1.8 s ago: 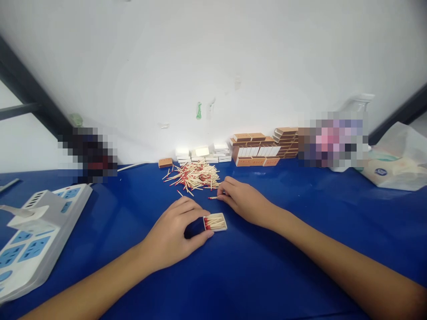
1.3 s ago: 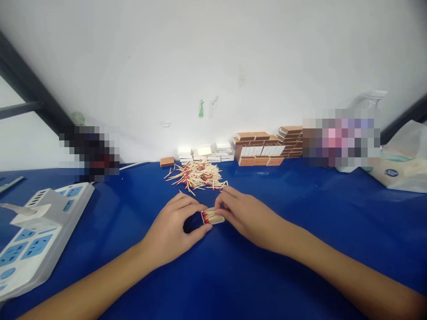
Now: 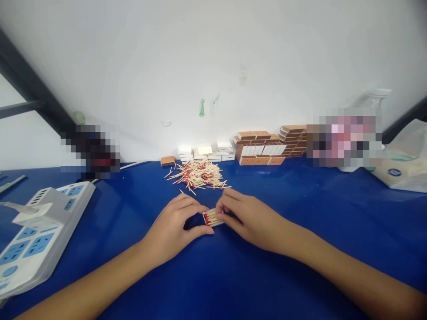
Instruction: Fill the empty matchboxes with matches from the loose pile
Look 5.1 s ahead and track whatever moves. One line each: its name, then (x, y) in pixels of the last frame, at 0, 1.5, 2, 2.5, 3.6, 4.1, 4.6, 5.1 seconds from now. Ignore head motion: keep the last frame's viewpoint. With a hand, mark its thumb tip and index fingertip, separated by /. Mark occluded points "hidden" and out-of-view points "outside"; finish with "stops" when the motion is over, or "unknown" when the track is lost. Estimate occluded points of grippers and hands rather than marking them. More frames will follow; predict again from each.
white matchbox tray: (214, 218) (216, 222) (217, 222) (215, 219) (212, 209) (213, 212) (215, 213) (217, 216)
small bunch of matches: hidden (240, 198) (227, 193) (227, 190) (228, 202) (229, 204) (214, 211) (216, 214)
left hand: (215, 232)/(212, 214) (213, 233)/(213, 216) (214, 232)/(214, 217) (212, 228)/(213, 214) (208, 217)/(209, 204) (208, 220)/(209, 207) (211, 222)/(212, 205) (212, 223)/(214, 206)
right hand: (221, 213)/(221, 216) (239, 192)/(242, 192) (230, 192)/(230, 188) (233, 188)/(236, 191) (231, 200)/(236, 204) (231, 201)/(236, 205) (220, 209)/(221, 212) (221, 212)/(223, 215)

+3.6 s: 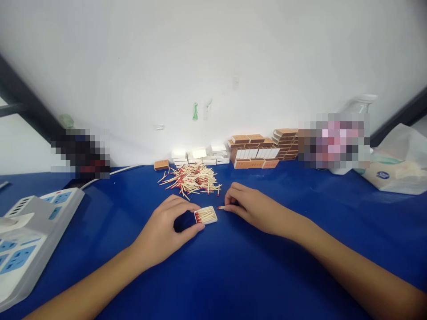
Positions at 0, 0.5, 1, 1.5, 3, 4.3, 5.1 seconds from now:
white matchbox tray: (206, 216) (206, 220) (209, 221) (211, 224) (209, 225) (210, 228) (203, 216)
small bunch of matches: (222, 208) (223, 209) (208, 218) (210, 221) hidden hidden hidden
left hand: (202, 224)/(203, 211) (201, 228)/(203, 214) (204, 229)/(206, 212) (205, 231)/(207, 213) (204, 235)/(206, 220) (205, 237)/(209, 223) (198, 224)/(200, 209)
right hand: (226, 206)/(230, 209) (226, 207)/(231, 211) (214, 216)/(215, 218) (215, 219)/(217, 223) (215, 204)/(222, 212) (224, 194)/(217, 188) (222, 196)/(223, 200)

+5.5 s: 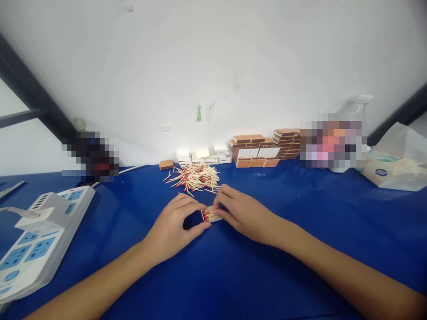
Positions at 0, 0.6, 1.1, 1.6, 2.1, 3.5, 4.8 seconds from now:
right hand: (216, 210)/(217, 213) (218, 210)/(219, 211) (217, 211)/(217, 216) (215, 212)/(219, 216) (223, 191)/(219, 189) (225, 192)/(227, 195) (227, 194)/(230, 199)

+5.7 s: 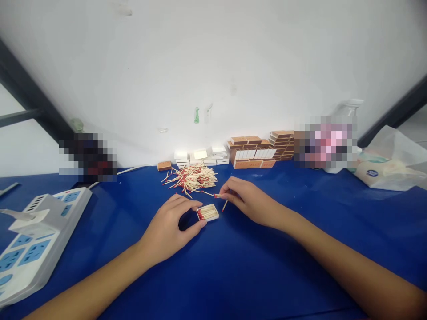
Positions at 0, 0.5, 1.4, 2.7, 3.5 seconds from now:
small bunch of matches: (219, 196) (208, 212) (209, 214) stops
right hand: (221, 195)/(222, 199) (213, 213)/(211, 216) (213, 214)/(214, 216) (214, 218)/(217, 219) (213, 215)/(217, 218)

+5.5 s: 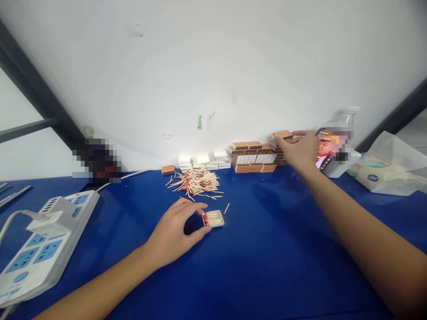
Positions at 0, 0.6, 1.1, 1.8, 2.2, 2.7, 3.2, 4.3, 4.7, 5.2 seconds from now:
white matchbox tray: (213, 219) (203, 197) (203, 197) (200, 202) hidden hidden hidden hidden hidden hidden
orange matchbox sleeve: (283, 136) (217, 187) (218, 190) (209, 197) (207, 211) (175, 168) (167, 167) stops
left hand: (208, 228)/(210, 206) (199, 208)/(198, 194) (198, 208)/(198, 194) (201, 212)/(199, 195) (209, 227)/(204, 207) (174, 177)/(169, 169) (163, 169)/(162, 164) (178, 183)/(175, 176) (189, 198)/(187, 193) (197, 212)/(195, 207)
right hand: (276, 137)/(290, 134) (212, 197)/(224, 186) (213, 190)/(220, 196) (216, 190)/(210, 189) (209, 211)/(196, 209) (226, 186)/(223, 175) (230, 185)/(231, 176) (245, 173)/(246, 177) (249, 171)/(251, 175) (225, 161)/(225, 156)

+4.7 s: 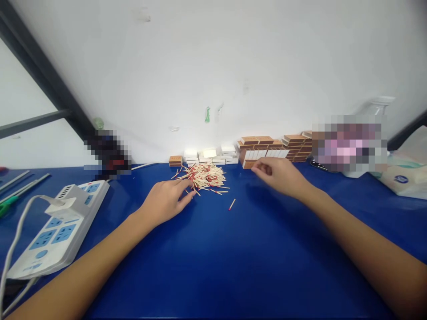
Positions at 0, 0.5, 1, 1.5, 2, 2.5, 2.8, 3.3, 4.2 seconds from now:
white matchbox tray: (228, 148) (228, 148) (227, 146) (211, 208) (210, 208) (215, 209) stops
red-tipped match: (232, 204) (232, 204) (232, 204) (233, 204) (233, 204) (222, 201) (218, 217) hidden hidden
red-tipped match: hidden hidden hidden hidden (221, 191) (221, 191) (220, 191) (219, 192) (216, 212)
left hand: (194, 191)/(192, 186) (202, 205)/(200, 201) (200, 204)/(199, 200) (211, 217)/(203, 199) (209, 219)/(208, 203) (212, 218)/(209, 209) stops
right hand: (258, 167)/(260, 170) (233, 155)/(233, 150) (236, 149)/(231, 150) (224, 219)/(222, 222) (235, 210)/(232, 206) (227, 199)/(229, 202) (221, 202)/(221, 207) (224, 191)/(226, 194) (220, 206)/(220, 210)

